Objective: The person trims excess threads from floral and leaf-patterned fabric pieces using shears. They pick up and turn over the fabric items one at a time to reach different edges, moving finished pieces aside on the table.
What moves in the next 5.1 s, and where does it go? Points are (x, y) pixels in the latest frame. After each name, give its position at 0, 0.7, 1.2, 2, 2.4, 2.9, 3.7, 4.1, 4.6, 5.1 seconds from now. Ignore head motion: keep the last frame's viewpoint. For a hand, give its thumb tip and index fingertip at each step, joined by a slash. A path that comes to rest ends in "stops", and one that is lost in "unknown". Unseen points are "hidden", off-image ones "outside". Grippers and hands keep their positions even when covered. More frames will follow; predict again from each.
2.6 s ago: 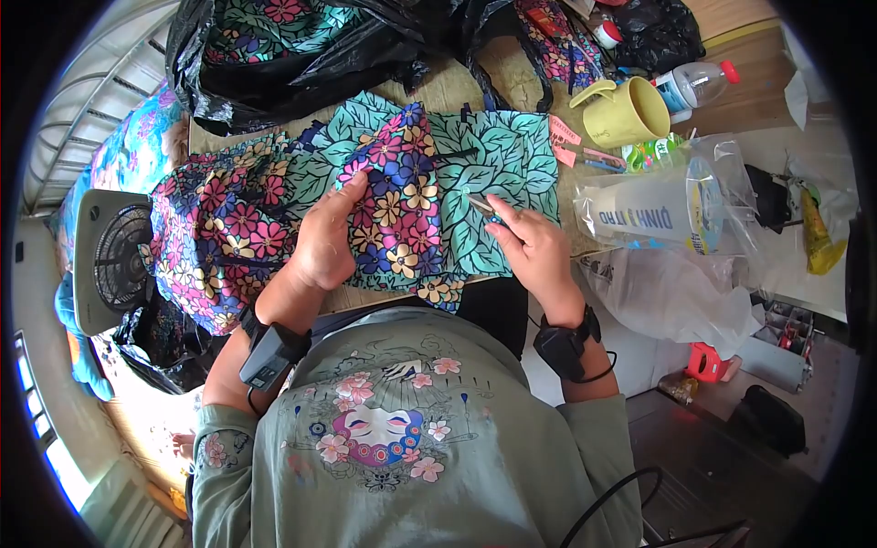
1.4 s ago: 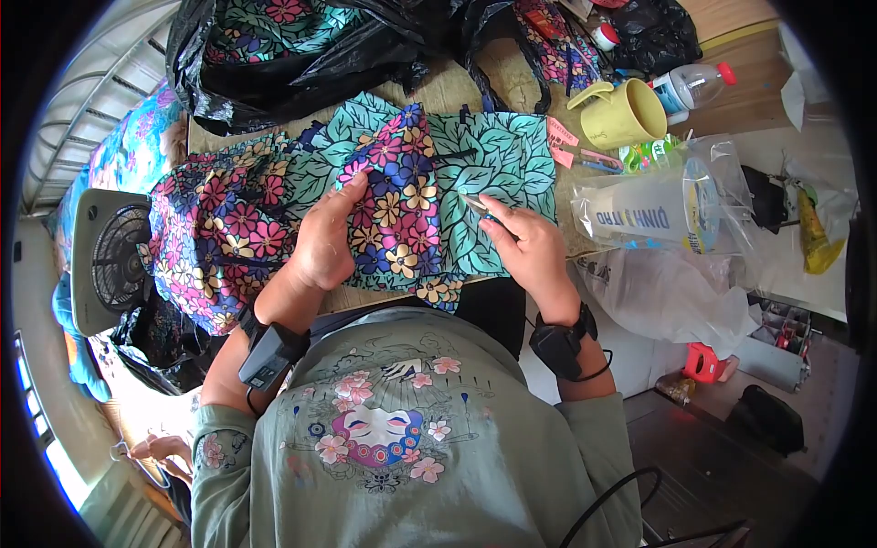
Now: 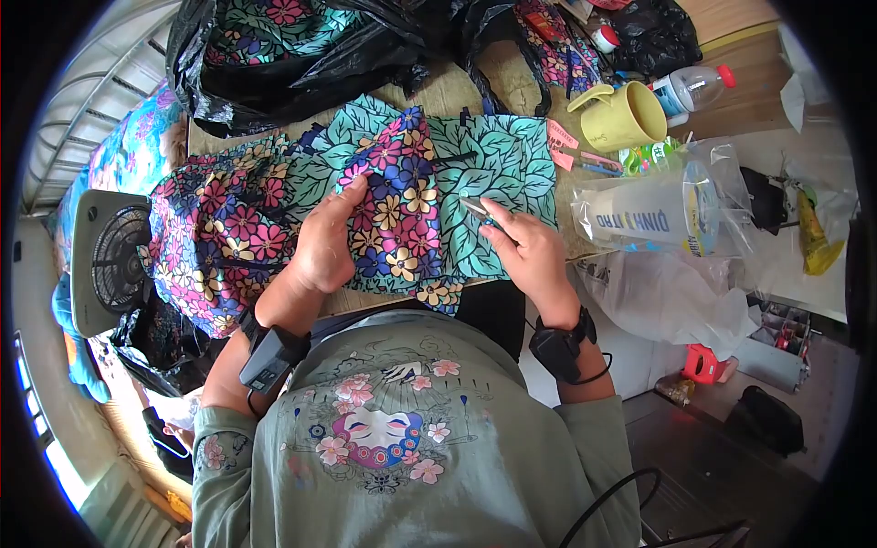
small blue thread shears: (480, 212) (538, 176) (532, 160) (533, 141) (533, 140) (477, 116) (522, 193) (523, 206) stops
floral and leaf-patterned fabric piece: (493, 193) (493, 193) (490, 193) (492, 195) (492, 195) (455, 202) (397, 205) stops
left hand: (361, 175)/(405, 175) (363, 175)/(404, 175) (363, 175)/(406, 174) (364, 176)/(406, 172) (364, 177)/(406, 177) (359, 178)/(397, 173) (371, 182)/(391, 169) stops
right hand: (485, 232)/(484, 199) (531, 189)/(534, 180) (521, 165)/(533, 163) (522, 141)/(537, 139) (520, 143)/(535, 139) (456, 121)/(459, 118) (513, 200)/(522, 168) (525, 221)/(529, 194) stops

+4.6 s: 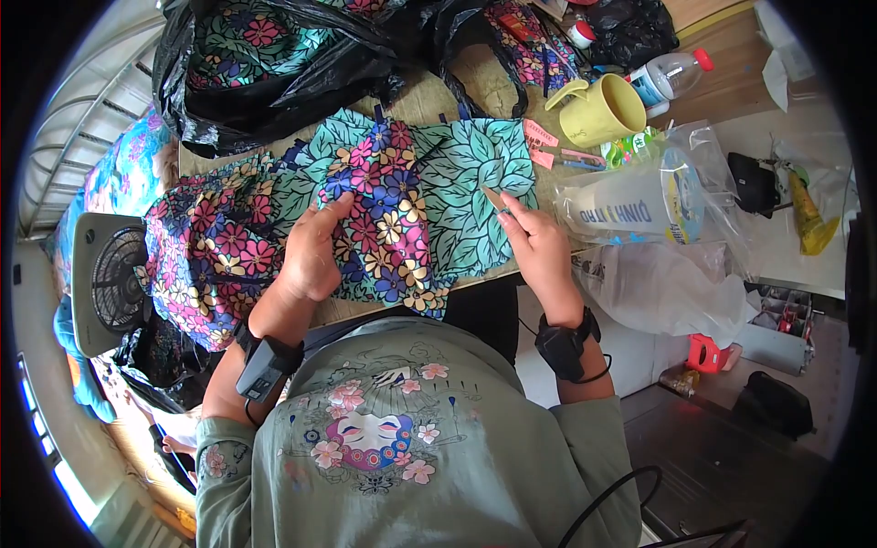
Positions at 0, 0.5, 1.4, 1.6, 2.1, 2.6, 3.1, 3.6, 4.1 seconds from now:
small blue thread shears: (499, 204) (500, 203) (499, 205) (497, 205) (495, 205) (496, 205) (531, 186) (535, 178) (506, 185)
right hand: (501, 217)/(503, 196) (504, 216)/(503, 196) (504, 220)/(504, 198) (502, 219)/(502, 198) (500, 221)/(501, 197) (502, 219)/(503, 197) (518, 183)/(541, 170) (525, 179)/(538, 175) (487, 179)/(496, 175)

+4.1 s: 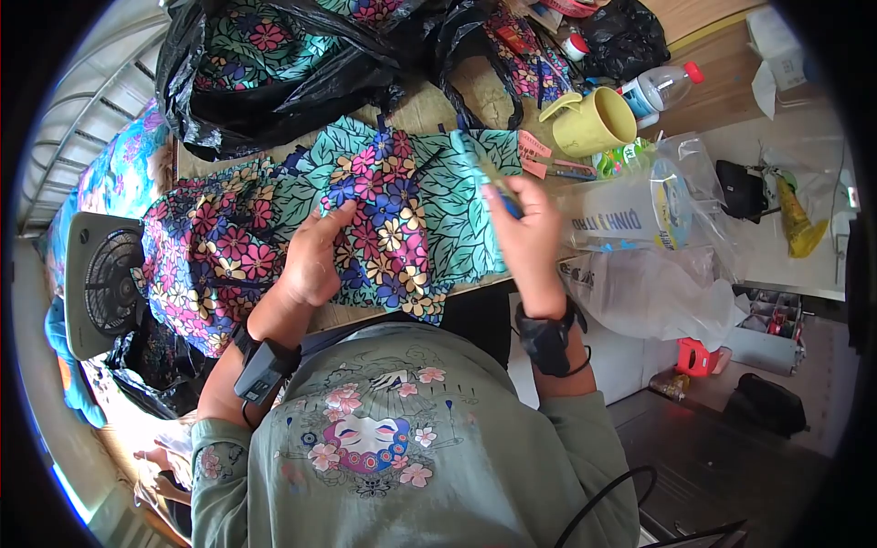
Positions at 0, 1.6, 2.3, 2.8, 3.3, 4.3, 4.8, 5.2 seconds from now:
small blue thread shears: (503, 195) (490, 209) stops
floral and leaf-patterned fabric piece: (466, 203) (389, 215) (388, 215) (389, 215) hidden hidden (389, 214) (389, 215)
right hand: (484, 188)/(493, 185) (494, 224)/(497, 203) (495, 220)/(500, 199) (491, 223)/(495, 202) stops

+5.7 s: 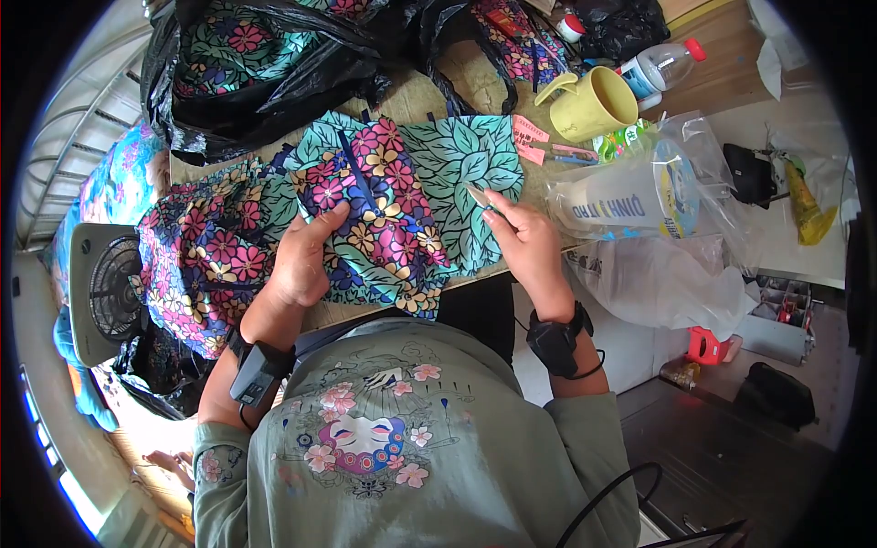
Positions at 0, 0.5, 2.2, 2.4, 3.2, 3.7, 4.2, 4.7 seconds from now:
small blue thread shears: (484, 200) (488, 200) (489, 201) (485, 201) (510, 195) (523, 172) (523, 166) (515, 170)
right hand: (487, 214)/(488, 193) (490, 214)/(494, 192) (492, 216)/(495, 192) (488, 216)/(491, 194) (501, 205)/(508, 181) (509, 174)/(529, 168) (508, 167)/(524, 164) (508, 177)/(522, 160)

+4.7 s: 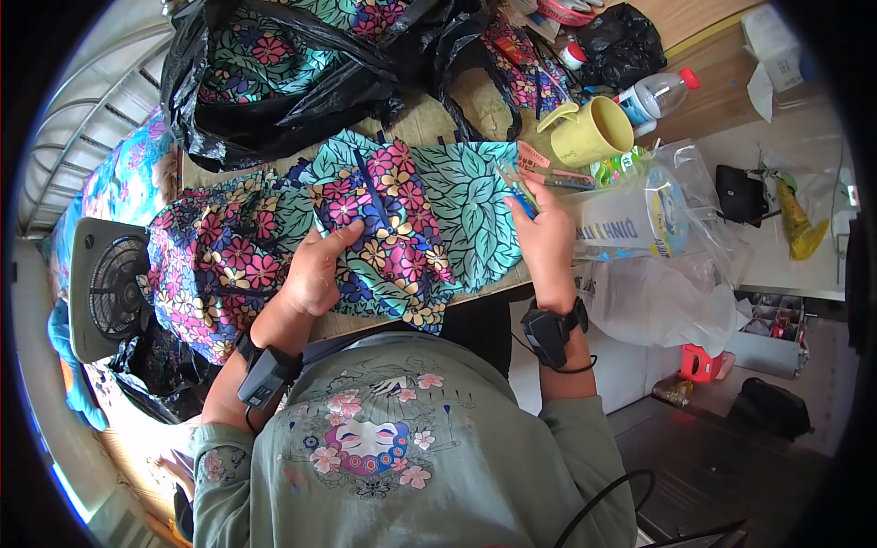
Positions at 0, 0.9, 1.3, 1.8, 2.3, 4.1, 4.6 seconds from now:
small blue thread shears: (518, 193) (520, 200) (329, 291) (460, 238) (499, 229) stops
floral and leaf-patterned fabric piece: (473, 211) (471, 211) (375, 210) (382, 235) (383, 235) hidden hidden
left hand: (357, 224)/(367, 202) (358, 223)/(369, 202) (349, 256)/(368, 229) (349, 216)/(370, 207) (353, 218)/(372, 208) unknown
right hand: (511, 200)/(524, 185) (508, 205)/(519, 188) (352, 283)/(322, 260) (446, 250)/(450, 215) (497, 242)/(502, 213) stops

